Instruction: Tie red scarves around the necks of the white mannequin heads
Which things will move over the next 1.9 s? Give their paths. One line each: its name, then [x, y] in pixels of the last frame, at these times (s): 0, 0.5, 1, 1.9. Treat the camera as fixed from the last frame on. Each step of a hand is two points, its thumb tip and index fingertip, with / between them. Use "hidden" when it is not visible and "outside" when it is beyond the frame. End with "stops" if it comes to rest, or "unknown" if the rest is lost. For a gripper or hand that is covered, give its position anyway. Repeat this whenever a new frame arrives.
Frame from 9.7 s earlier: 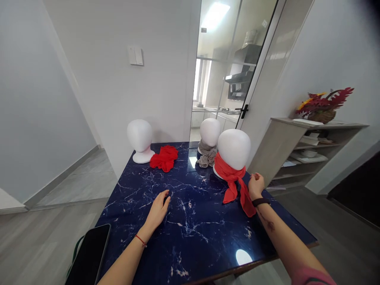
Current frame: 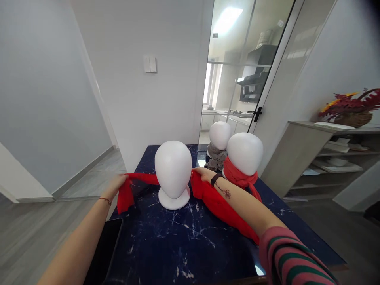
bright red scarf: [202, 191] [202, 189] [204, 187] [187, 210]

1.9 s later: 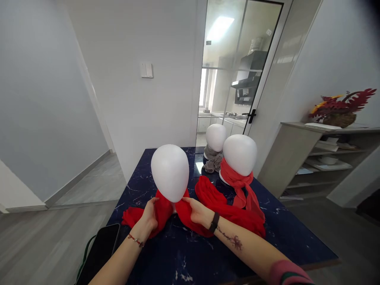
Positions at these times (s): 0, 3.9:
bright red scarf: [185, 212] [168, 211]
right hand: [181, 198]/[177, 199] [189, 160]/[191, 163]

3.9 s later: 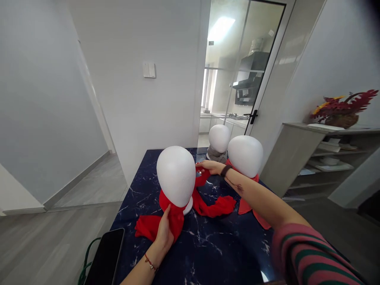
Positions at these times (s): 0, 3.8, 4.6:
bright red scarf: [175, 215] [174, 213] [184, 214]
left hand: [173, 206]/[176, 201] [178, 207]/[177, 202] [170, 217]/[172, 214]

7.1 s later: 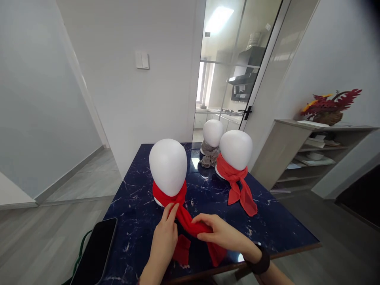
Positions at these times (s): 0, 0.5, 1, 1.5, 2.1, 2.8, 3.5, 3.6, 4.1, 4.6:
bright red scarf: [180, 212] [180, 213] [176, 210] [174, 209] [171, 203] [170, 209] [170, 204] [176, 210] [178, 215] [177, 216]
left hand: [172, 222]/[179, 202] [168, 215]/[176, 203] [174, 219]/[180, 206] [176, 208]/[171, 204] [176, 210]/[175, 211] [159, 222]/[161, 218] [169, 217]/[169, 216] [173, 214]/[175, 210] [175, 205]/[174, 207] [171, 214]/[171, 219]
right hand: [200, 236]/[191, 225] [203, 242]/[192, 227] [177, 209]/[172, 206] [177, 206]/[173, 203] [178, 210]/[176, 201] [191, 198]/[195, 198] [206, 184]/[207, 182] [189, 231]/[187, 234] [187, 196]/[187, 203] [189, 196]/[188, 203]

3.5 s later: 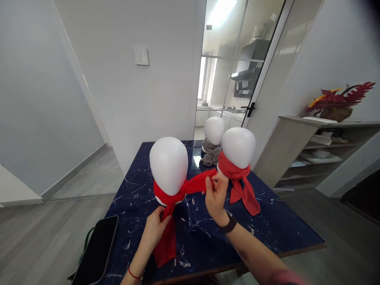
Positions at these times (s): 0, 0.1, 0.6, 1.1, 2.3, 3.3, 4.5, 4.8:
white mannequin head: [169, 168] [169, 168] [169, 168] [169, 168] [168, 166] hidden [284, 176] [284, 177]
bright red scarf: [170, 203] [176, 209] [178, 214] [178, 214] [174, 213] hidden [284, 223] [285, 224]
left hand: [170, 215]/[170, 214] [174, 212]/[176, 208] [175, 204]/[175, 205] [172, 213]/[172, 217] [164, 201]/[159, 187] [247, 238]/[239, 204] [239, 206]/[236, 196] [246, 216]/[245, 204]
right hand: [207, 182]/[208, 181] [190, 230]/[188, 233] [188, 194]/[188, 201] [190, 194]/[189, 201] unknown

